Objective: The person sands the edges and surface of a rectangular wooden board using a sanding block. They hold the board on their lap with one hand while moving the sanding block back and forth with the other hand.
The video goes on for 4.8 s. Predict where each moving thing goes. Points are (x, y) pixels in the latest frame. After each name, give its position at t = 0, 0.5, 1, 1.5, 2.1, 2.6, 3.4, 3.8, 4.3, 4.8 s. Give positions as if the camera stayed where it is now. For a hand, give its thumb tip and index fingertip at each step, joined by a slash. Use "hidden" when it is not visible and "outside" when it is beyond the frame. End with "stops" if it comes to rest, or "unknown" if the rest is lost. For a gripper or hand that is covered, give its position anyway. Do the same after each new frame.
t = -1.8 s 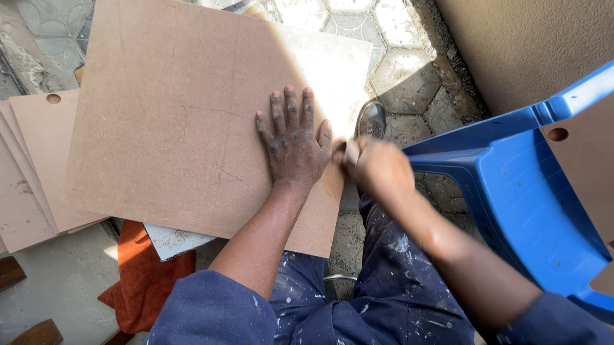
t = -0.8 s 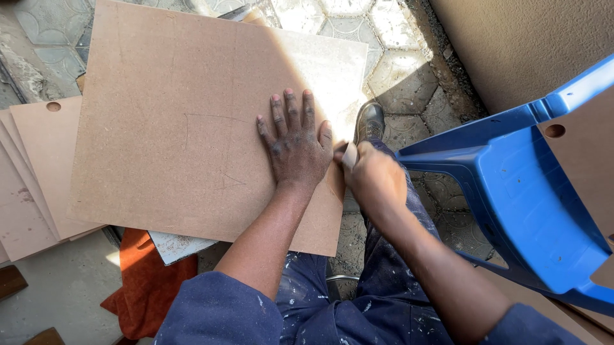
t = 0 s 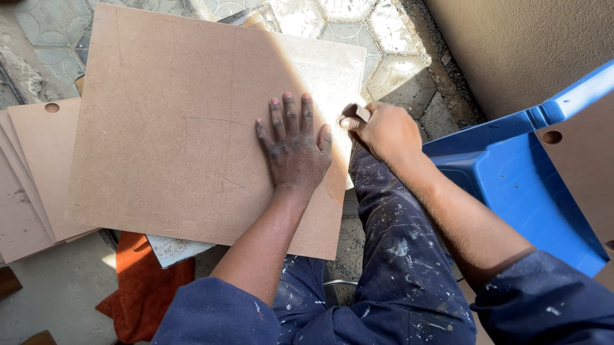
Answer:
folded sandpaper pad: (356, 114) (359, 119) (359, 119) (348, 175) (349, 182) (347, 185) (348, 195) (362, 174) (356, 194) (336, 176)
left hand: (325, 128)/(306, 97) (327, 129)/(306, 98) (327, 127)/(307, 98) (327, 127)/(308, 98) (327, 125)/(306, 95) (326, 125)/(305, 95) (327, 125)/(305, 95) (330, 179)/(317, 144) (329, 152)/(315, 125) (321, 132)/(316, 117)
right hand: (343, 119)/(365, 120) (341, 122)/(359, 123) (344, 131)/(361, 133) (337, 181)/(355, 186) (337, 186)/(358, 191) (340, 192)/(358, 191) (357, 203)/(359, 200) (372, 181)/(365, 169) (337, 216)/(350, 166) (331, 197)/(334, 169)

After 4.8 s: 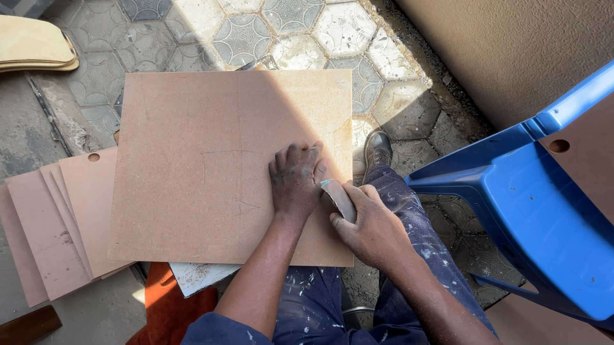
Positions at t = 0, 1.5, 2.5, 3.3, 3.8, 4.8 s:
folded sandpaper pad: (339, 199) (350, 137) (348, 183) (361, 199) (363, 223) (361, 191)
right hand: (335, 220)/(337, 193) (348, 149)/(358, 137) (340, 207)/(331, 169) (359, 220)/(358, 203) (352, 252)/(345, 199) (362, 214)/(360, 214)

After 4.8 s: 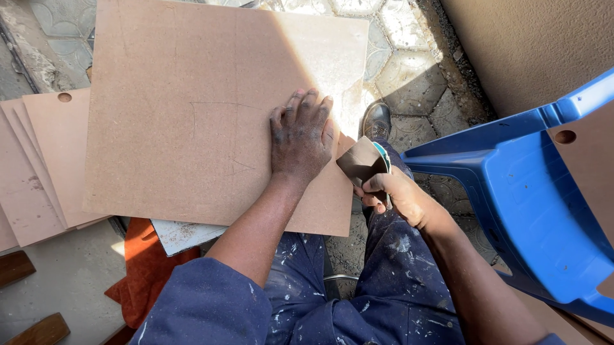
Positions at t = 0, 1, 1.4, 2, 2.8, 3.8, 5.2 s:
large rectangular MDF board with pencil marks: (224, 115) (227, 115) (226, 115) (225, 115) (227, 115) (237, 113) (230, 113)
folded sandpaper pad: (365, 163) (367, 197) (342, 203) (369, 173) (367, 181) (388, 166) (363, 200)
left hand: (329, 121)/(330, 102) (331, 122)/(331, 102) (330, 121)/(331, 102) (332, 121)/(332, 103) (330, 121)/(330, 105) (361, 216)/(360, 191) (340, 163)/(328, 129)
right hand: (363, 188)/(361, 187) (361, 227)/(345, 171) (343, 231)/(338, 176) (374, 201)/(367, 202) (367, 210)/(372, 208) (375, 187)/(374, 165) (354, 228)/(349, 174)

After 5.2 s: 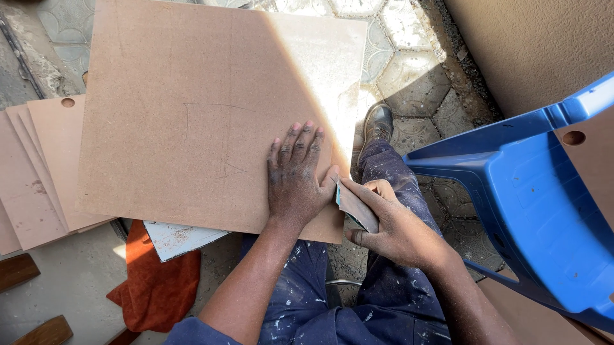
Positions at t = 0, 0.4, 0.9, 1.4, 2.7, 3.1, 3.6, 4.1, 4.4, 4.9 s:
large rectangular MDF board with pencil marks: (221, 118) (220, 119) (216, 132) (215, 139) (215, 138) (217, 137) (215, 138) (212, 137) stops
folded sandpaper pad: (356, 206) (371, 184) (370, 195) (367, 189) (364, 189) (368, 183) (360, 130) (339, 196) (358, 127) (355, 147)
left hand: (334, 168)/(322, 133) (332, 147)/(319, 113) (326, 169)/(315, 135) (325, 170)/(314, 140) (327, 155)/(322, 123) (313, 168)/(312, 136) (317, 150)/(300, 117) (318, 151)/(301, 116) (320, 148)/(302, 115) (318, 146)/(302, 114)
right hand: (347, 236)/(343, 180) (369, 192)/(357, 170) (377, 201)/(366, 187) (368, 191)/(364, 182) (364, 191)/(361, 179) (346, 184)/(359, 186) (347, 130)/(370, 138) (323, 200)/(346, 203) (338, 134)/(360, 136) (336, 152)/(354, 159)

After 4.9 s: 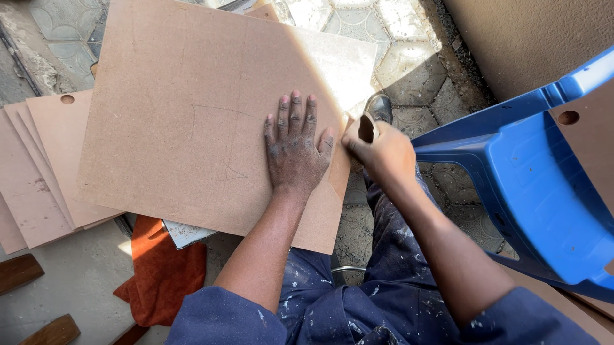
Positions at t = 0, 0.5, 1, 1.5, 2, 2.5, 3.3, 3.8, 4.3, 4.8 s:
folded sandpaper pad: (365, 130) (353, 175) (359, 190) (347, 182) (350, 177) (359, 126) (353, 167) (366, 144) (385, 153) (354, 134)
left hand: (329, 130)/(312, 99) (330, 130)/(312, 99) (330, 128)/(312, 98) (329, 127)/(312, 97) (331, 128)/(312, 97) (328, 118)/(310, 89) (328, 120)/(309, 91) (329, 119)/(309, 90) (347, 146)/(337, 123) (347, 150)/(354, 140)
right hand: (346, 135)/(363, 142) (340, 179)/(362, 185) (349, 191)/(367, 198) (339, 184)/(353, 186) (339, 185)/(357, 184) (347, 135)/(363, 133) (335, 170)/(357, 178) (338, 150)/(358, 159) (385, 138)/(377, 146) (385, 125)/(385, 125)

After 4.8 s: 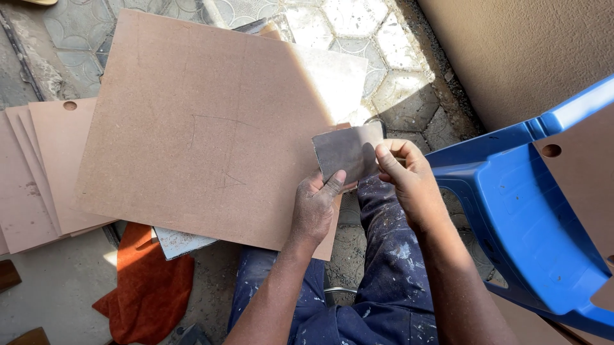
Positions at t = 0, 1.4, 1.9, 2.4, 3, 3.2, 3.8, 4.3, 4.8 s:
folded sandpaper pad: (348, 153) (372, 166) (345, 171) (350, 147) (354, 141) (349, 183) (350, 180) (351, 149) (354, 119)
left hand: (341, 168)/(348, 159) (344, 148)/(346, 150) (317, 126)/(313, 104) (325, 129)/(316, 105) stops
right hand: (379, 146)/(379, 146) (363, 151)/(365, 155) (331, 183)/(347, 175) (335, 153)/(353, 148) (333, 146)/(356, 145) (331, 185)/(351, 184) (332, 188)/(350, 182) (331, 155)/(351, 152) (336, 128)/(354, 124)

